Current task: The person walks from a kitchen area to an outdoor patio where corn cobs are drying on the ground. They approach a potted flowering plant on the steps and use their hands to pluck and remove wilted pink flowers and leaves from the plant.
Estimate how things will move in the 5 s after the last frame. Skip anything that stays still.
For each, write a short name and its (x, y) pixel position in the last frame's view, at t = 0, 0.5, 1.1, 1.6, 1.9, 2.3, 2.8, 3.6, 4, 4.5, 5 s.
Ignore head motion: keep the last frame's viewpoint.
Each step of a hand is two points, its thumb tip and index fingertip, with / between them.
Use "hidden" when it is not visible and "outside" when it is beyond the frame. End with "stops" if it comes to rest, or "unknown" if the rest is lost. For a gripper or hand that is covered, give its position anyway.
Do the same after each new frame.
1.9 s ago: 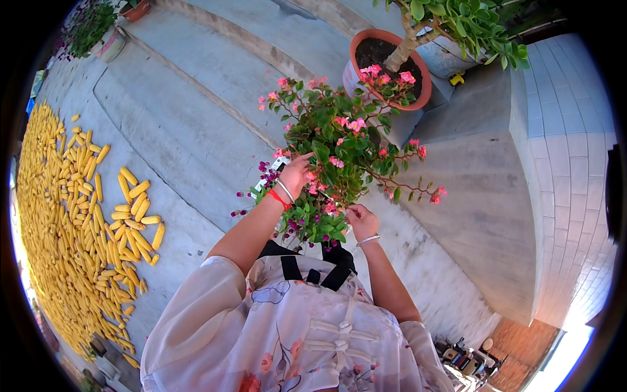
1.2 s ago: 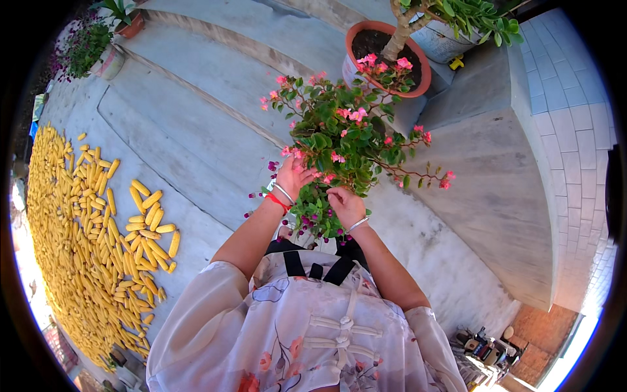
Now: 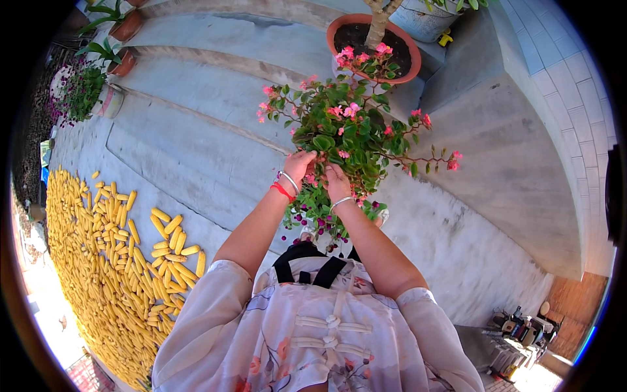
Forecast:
small bunch of wilted flower bits: hidden hidden hidden (325, 181) (318, 191) (327, 222) (330, 249) (311, 278) (290, 272) (240, 248) (232, 226)
left hand: (313, 153)/(320, 154) (316, 163)/(324, 162) (321, 159)/(328, 156) (320, 160)/(329, 161) (318, 161)/(327, 161) (299, 158)/(311, 157) (346, 187)/(348, 182) (312, 221)/(318, 222) (291, 266)/(295, 273) (240, 236)/(247, 245) (227, 217)/(237, 225)
right hand: (328, 168)/(324, 166) (331, 169)/(329, 172) (336, 182)/(331, 179) (333, 177)/(329, 181) (325, 191)/(322, 189) (335, 223)/(330, 215) (340, 254)/(336, 246) (316, 278)/(315, 273) (290, 273)/(292, 269) (239, 253)/(241, 248) (235, 228)/(235, 225)

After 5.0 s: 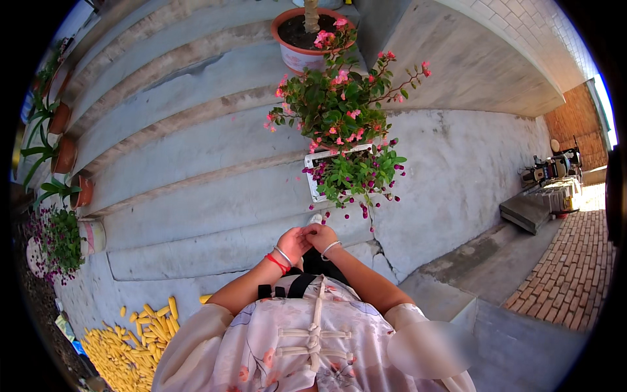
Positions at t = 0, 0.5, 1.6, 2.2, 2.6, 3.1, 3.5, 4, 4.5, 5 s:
left hand: (299, 228)/(312, 228) (292, 187)/(300, 187) (312, 136)/(313, 136) (313, 132)/(315, 132) (315, 132)/(317, 133) (313, 129)/(311, 129) (310, 120)/(312, 128) stops
right hand: (309, 235)/(307, 233) (339, 182)/(336, 179) (316, 130)/(320, 126) (317, 136)/(324, 126) (315, 133)/(324, 127) (318, 138)/(325, 132) (325, 141)/(329, 135) (315, 126)/(318, 123) (313, 126)/(317, 126) (313, 128)/(316, 131)

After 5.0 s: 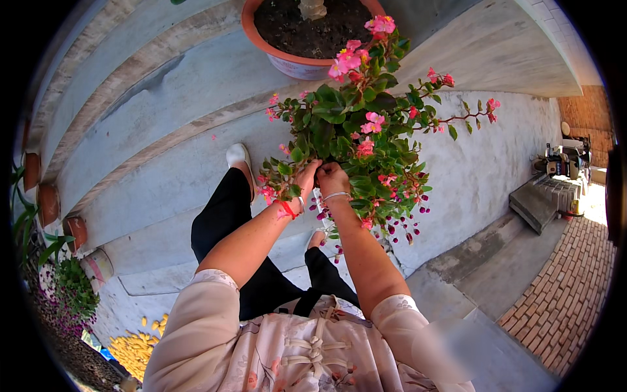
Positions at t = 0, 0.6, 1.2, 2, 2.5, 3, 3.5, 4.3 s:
left hand: (314, 160)/(321, 159) (319, 161)/(324, 159) (321, 158)/(325, 153) (322, 133)/(324, 121) (324, 138)/(330, 136) (345, 152)/(348, 133) (348, 147)/(348, 124) (311, 121)/(320, 118)
right hand: (320, 170)/(325, 169) (325, 176)/(328, 173) (337, 185)/(341, 184) (328, 150)/(327, 150) (327, 144)/(326, 150) (328, 146)/(326, 143) (329, 156)/(326, 154) (330, 142)/(332, 134)

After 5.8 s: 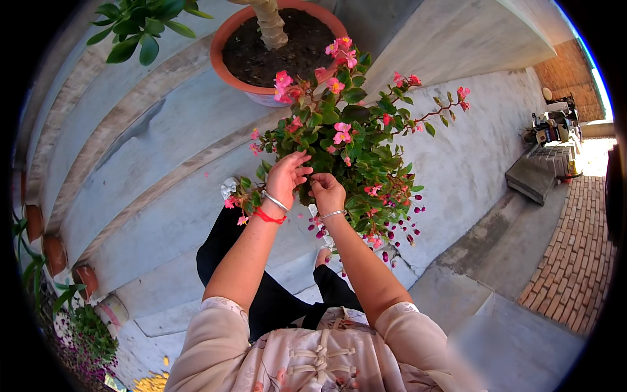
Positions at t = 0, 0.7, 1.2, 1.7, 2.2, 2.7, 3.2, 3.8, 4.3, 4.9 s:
left hand: (294, 156)/(304, 152) (321, 167)/(326, 157) (327, 175)/(333, 172) (338, 206)/(340, 198) (332, 217)/(335, 209) (347, 221)/(344, 217) (338, 189)/(341, 169) (339, 168)/(331, 143) (336, 170)/(330, 145) (337, 173)/(332, 148)
right hand: (314, 179)/(315, 177) (332, 191)/(331, 189) (362, 174)/(359, 174) (357, 176)/(353, 174) (363, 209)/(365, 205) (341, 170)/(357, 154) (337, 169)/(346, 146) (361, 170)/(366, 159) (358, 164)/(358, 164) (354, 166)/(355, 167)

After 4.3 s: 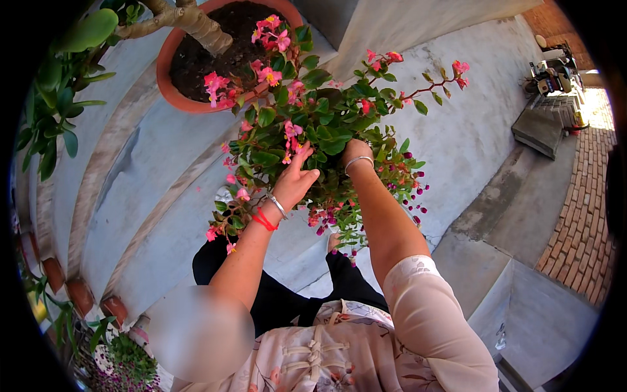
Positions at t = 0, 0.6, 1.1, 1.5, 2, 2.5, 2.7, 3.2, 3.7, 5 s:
left hand: (317, 172)/(306, 143) (319, 175)/(309, 146) (320, 182)/(313, 157) (321, 184)/(314, 158) unknown
right hand: (347, 151)/(348, 150) (340, 157)/(342, 158) (339, 182)/(344, 181) (340, 175)/(345, 177) (341, 177)/(342, 176) (340, 167)/(340, 162) (342, 170)/(342, 165) (345, 174)/(342, 170) (345, 178)/(342, 170) (340, 190)/(341, 187)

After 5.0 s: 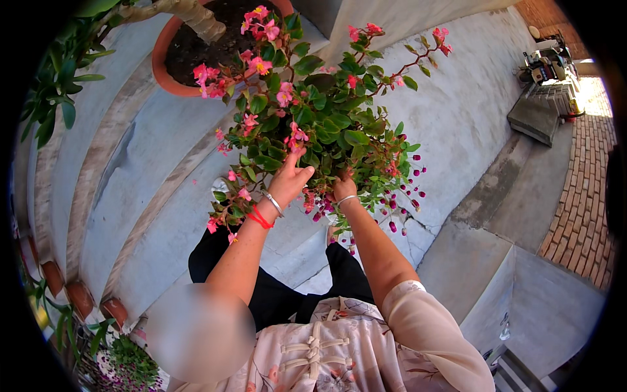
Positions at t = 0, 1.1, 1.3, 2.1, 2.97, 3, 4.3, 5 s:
right hand: (334, 177)/(334, 175) (347, 158)/(353, 145) (349, 163)/(357, 153) (344, 168)/(349, 162) (372, 158)/(373, 159) (371, 157)/(372, 158) (318, 199)/(317, 193) (336, 188)/(339, 182)

